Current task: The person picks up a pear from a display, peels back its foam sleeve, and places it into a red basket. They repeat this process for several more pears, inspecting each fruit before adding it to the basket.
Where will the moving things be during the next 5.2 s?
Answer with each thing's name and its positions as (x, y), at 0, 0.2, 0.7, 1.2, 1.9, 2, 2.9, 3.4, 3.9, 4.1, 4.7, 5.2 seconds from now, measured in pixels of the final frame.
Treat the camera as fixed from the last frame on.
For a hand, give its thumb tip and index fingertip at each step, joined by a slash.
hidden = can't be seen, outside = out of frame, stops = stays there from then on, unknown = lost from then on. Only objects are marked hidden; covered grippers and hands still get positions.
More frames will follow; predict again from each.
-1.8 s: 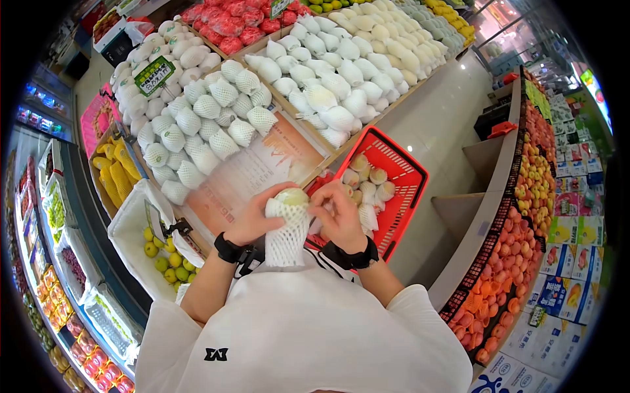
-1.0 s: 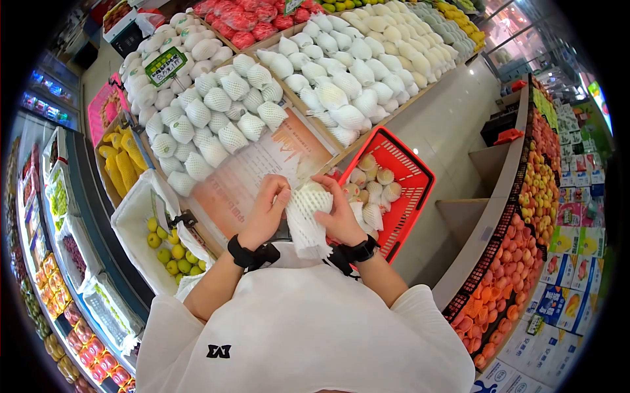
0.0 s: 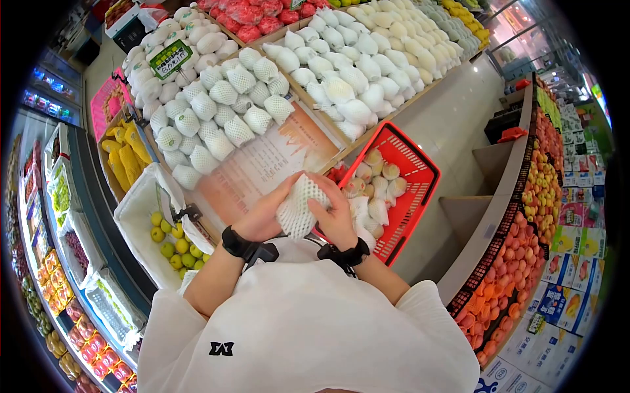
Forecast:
pear in white foam net: (300, 205) (297, 204) (301, 209) (301, 203) (299, 198) (298, 199) (306, 108) (292, 96) (288, 95) (294, 101) stops
left hand: (289, 177)/(308, 172) (294, 184)/(307, 170) (294, 199)/(305, 176) (279, 175)/(304, 175) (290, 209)/(304, 180) (290, 214)/(300, 182) (234, 199)/(233, 187) (224, 206)/(224, 198) (231, 204)/(233, 196) (233, 200)/(236, 193) (282, 190)/(284, 182) (296, 212)/(296, 203)
right hand: (310, 199)/(312, 176) (306, 201)/(305, 179) (313, 193)/(307, 183) (312, 171)/(305, 169) (308, 195)/(311, 173) (309, 201)/(311, 165) (299, 119)/(310, 100) (288, 103)/(300, 88) (288, 99)/(297, 90) (288, 103)/(296, 89) (378, 202)/(387, 194) (373, 207)/(387, 196)

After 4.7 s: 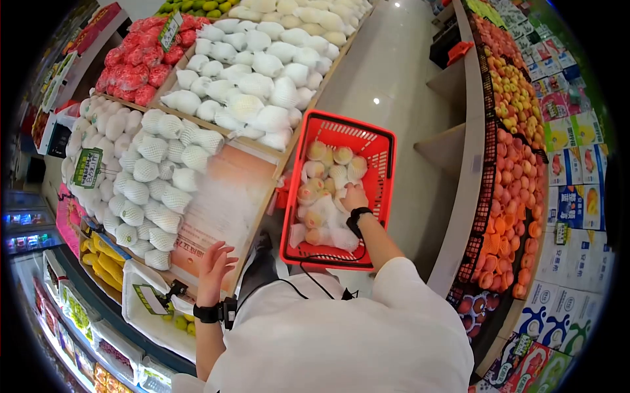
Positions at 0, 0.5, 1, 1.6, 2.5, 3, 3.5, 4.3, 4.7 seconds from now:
pear in white foam net: (343, 196) (344, 194) (268, 247) (217, 291) (223, 262) (222, 267) (214, 260) (196, 292) (203, 298)
left hand: (223, 253)/(223, 241) (245, 267)/(244, 255) (286, 273)/(248, 226) (206, 299)/(205, 253) (194, 252)/(214, 244) (193, 252)/(207, 258) (193, 266)/(202, 243) (210, 295)/(187, 265) (218, 304)/(175, 271)
right hand: (341, 196)/(347, 183) (338, 203)/(349, 184) (271, 259)/(273, 216) (226, 258)/(228, 253) (222, 253)/(220, 231) (222, 268)/(211, 235) (218, 269)/(209, 222) (215, 308)/(173, 291) (218, 305)/(183, 290)

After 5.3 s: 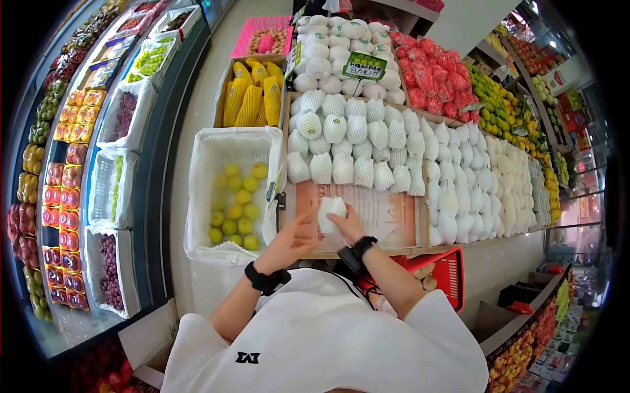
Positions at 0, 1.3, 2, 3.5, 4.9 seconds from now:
pear in white foam net: (332, 214) (299, 194) stops
foam-netted pear with red sticker: hidden hidden (388, 286) (424, 289) (437, 275)
left hand: (316, 244)/(311, 212) (359, 246)/(367, 234) (372, 280)/(379, 266) (421, 282)/(419, 279) (421, 296)/(444, 247)
right hand: (327, 212)/(338, 201) (439, 252)/(438, 251) (387, 281)/(400, 290) (417, 298)/(434, 275) (424, 289)/(460, 273)

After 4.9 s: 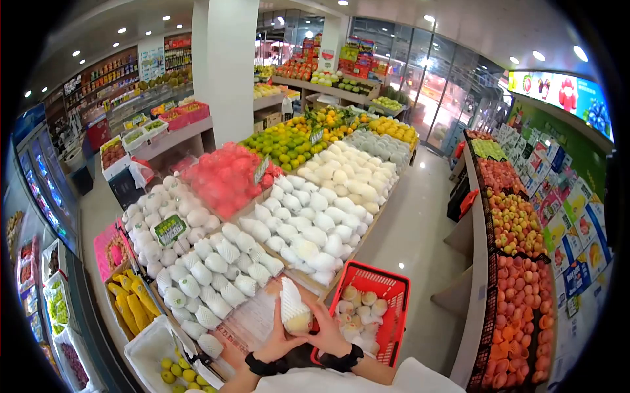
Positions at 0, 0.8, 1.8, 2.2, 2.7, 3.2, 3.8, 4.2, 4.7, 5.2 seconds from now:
foam-netted pear with red sticker: (294, 314) (272, 314) (244, 305) (236, 305) (241, 308) (245, 311) (249, 316) (255, 317) (248, 317) (246, 314)
left hand: (305, 335)/(279, 296) (283, 340)/(263, 295) (240, 323)/(235, 296) (227, 323)/(227, 298) (232, 326)/(227, 299) (254, 331)/(224, 291) (264, 335)/(233, 294) (269, 333)/(240, 297) (266, 332)/(228, 301) (257, 329)/(225, 303)
right hand: (297, 331)/(306, 297) (294, 309)/(287, 301) (265, 303)/(263, 285) (265, 307)/(261, 301) (263, 324)/(262, 315) (265, 318)/(265, 312) (266, 313)/(254, 294) (273, 307)/(265, 297) (274, 322)/(267, 319) (258, 334)/(259, 325)

